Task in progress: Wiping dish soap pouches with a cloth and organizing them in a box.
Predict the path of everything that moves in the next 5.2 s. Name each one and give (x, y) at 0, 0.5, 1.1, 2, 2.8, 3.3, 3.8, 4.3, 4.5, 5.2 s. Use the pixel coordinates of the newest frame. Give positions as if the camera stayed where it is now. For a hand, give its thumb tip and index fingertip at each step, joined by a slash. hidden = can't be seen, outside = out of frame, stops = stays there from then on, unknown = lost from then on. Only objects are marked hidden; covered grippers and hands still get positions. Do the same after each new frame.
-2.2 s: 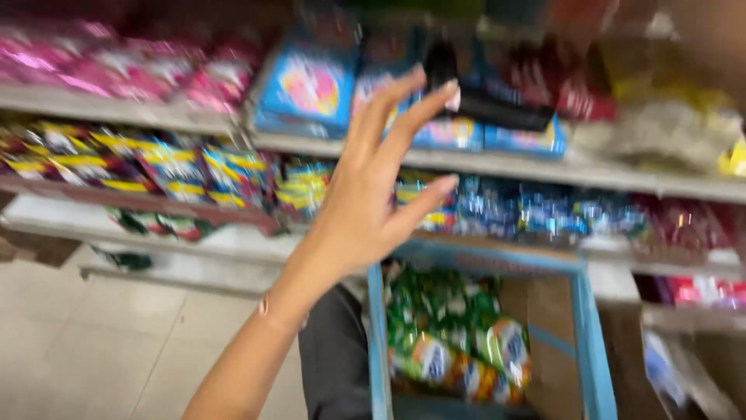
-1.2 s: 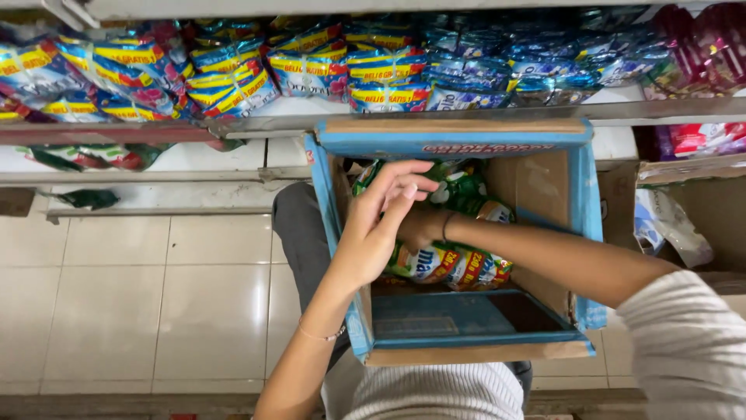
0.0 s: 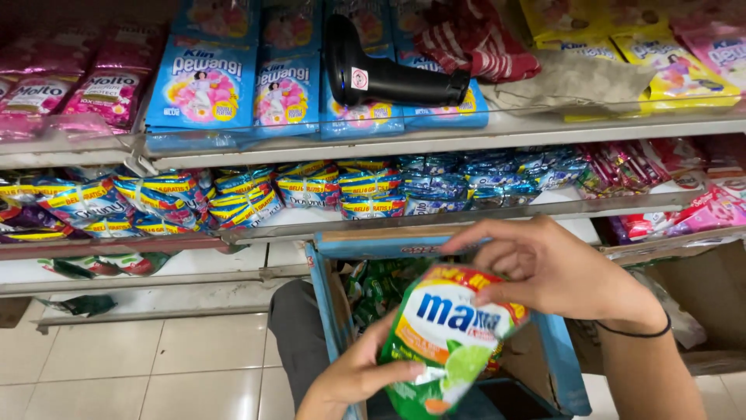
green Mama Lemon dish soap pouch: (449, 342) (412, 319) (411, 299) (427, 303) (395, 309) (387, 325) (390, 311) (388, 306) (391, 313) (400, 316)
grey-beige cloth: (571, 84) (571, 84) (571, 84) (583, 55) (464, 288) (405, 329) (390, 333) (383, 345) (415, 291) (416, 270)
left hand: (422, 374)/(431, 308) (412, 348)/(407, 298) (418, 369)/(419, 300) (371, 302)/(414, 294) (363, 315)/(388, 308) (365, 326)/(396, 318) (358, 325)/(386, 300) (352, 325)/(375, 293) (357, 321)/(376, 290) (354, 329)/(378, 298)
right hand: (475, 302)/(447, 251) (455, 291)/(427, 235) (467, 262)/(449, 225) (621, 65)/(624, 40) (511, 266)/(480, 251) (403, 338)/(419, 315) (387, 345)/(389, 320) (375, 354)/(374, 341) (413, 302)/(419, 282) (421, 300)/(408, 286)

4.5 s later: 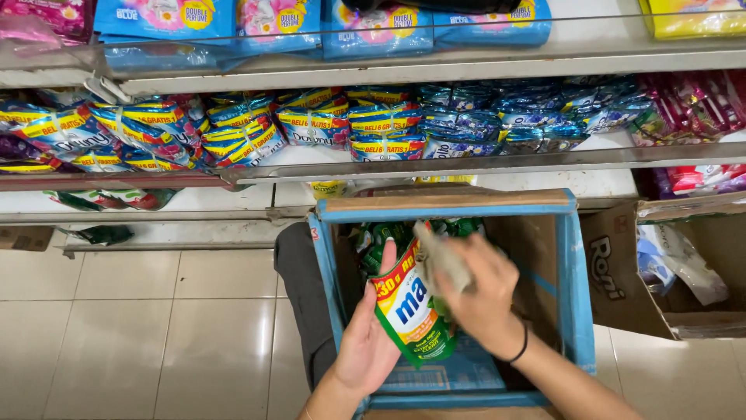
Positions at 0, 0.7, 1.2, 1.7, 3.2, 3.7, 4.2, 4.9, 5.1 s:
green Mama Lemon dish soap pouch: (414, 303) (420, 306) (415, 300) (408, 288) (372, 294) (386, 296) (399, 302) (402, 324) (392, 309)
grey-beige cloth: (443, 261) (445, 237) (445, 267) (388, 297) (466, 301) (462, 362) (389, 280) (449, 243) (393, 279)
left hand: (370, 281)/(393, 243) (367, 288)/(396, 252) (358, 285)/(386, 250) (353, 282)/(381, 246) (277, 278)/(305, 213) (329, 300)/(376, 275) (352, 299)/(395, 273) (361, 292)/(411, 278) (362, 286)/(403, 276)
right hand: (435, 261)/(444, 240) (446, 260)/(432, 246) (437, 267)/(422, 259) (398, 323)/(374, 301) (475, 275)/(442, 264) (438, 313)/(417, 296) (401, 307)/(370, 269) (468, 244)/(452, 217) (397, 319)/(374, 271)

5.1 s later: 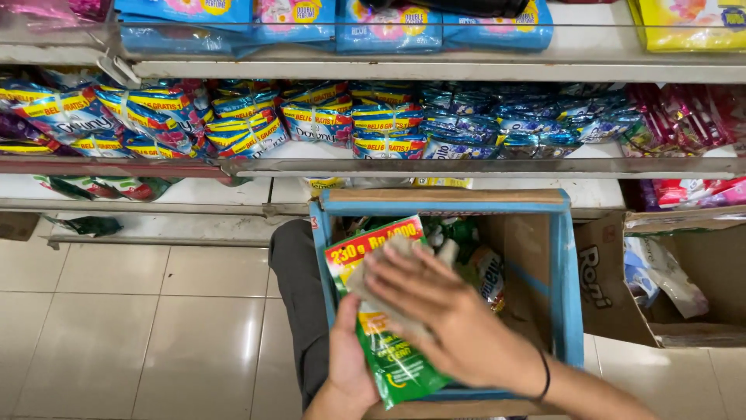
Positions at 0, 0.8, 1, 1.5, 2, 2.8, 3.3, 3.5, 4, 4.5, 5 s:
green Mama Lemon dish soap pouch: (387, 313) (380, 313) (351, 294) (391, 319) (354, 299) (416, 318) (410, 310) (423, 314) (422, 310) (424, 324) (436, 312)
grey-beige cloth: (394, 280) (409, 267) (410, 347) (410, 296) (484, 346) (500, 322) (482, 332) (398, 342) (439, 308) (483, 304) (411, 290)
left hand: (357, 289)/(398, 280) (340, 282)/(389, 263) (308, 272)/(347, 248) (360, 305)/(398, 283) (308, 283)/(352, 254) (371, 311)/(395, 269) (363, 293)/(393, 277) (379, 308)/(404, 269) (390, 312)/(423, 264) (373, 305)/(421, 269) (383, 313)/(426, 266)
right hand: (395, 321)/(374, 273) (422, 316)/(397, 270) (441, 399)/(410, 361) (421, 354)/(403, 295) (537, 351)/(500, 330) (486, 352)/(474, 308) (487, 344)/(517, 300) (392, 355)/(388, 344) (439, 313)/(449, 279) (483, 280)/(482, 252) (418, 310)/(412, 275)

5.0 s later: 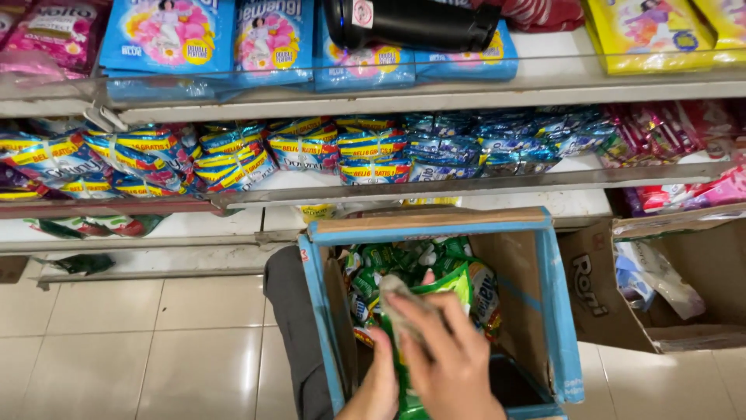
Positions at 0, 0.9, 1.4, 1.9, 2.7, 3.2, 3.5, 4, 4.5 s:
green Mama Lemon dish soap pouch: (425, 327) (410, 283) (375, 279) (414, 293) (386, 310) (401, 325) (389, 311) (405, 321) (349, 290)
grey-beige cloth: (399, 306) (428, 350) (412, 365) (409, 333) (419, 301) (492, 326) (430, 304) (493, 318) (431, 387)
left hand: (372, 330)/(414, 281) (346, 313)/(384, 280) (320, 298)/(381, 258) (366, 321)/(416, 283) (350, 315)/(401, 276) (336, 305)/(387, 269) (341, 283)/(390, 248) (342, 293)/(392, 260) (272, 283)/(302, 232)
right hand: (407, 325)/(398, 292) (424, 357)/(405, 341) (419, 370)/(399, 358) (421, 335)/(404, 320) (416, 324)/(412, 284) (507, 315)/(508, 276) (432, 330)/(421, 292) (505, 303)/(505, 267) (440, 352)/(426, 324)

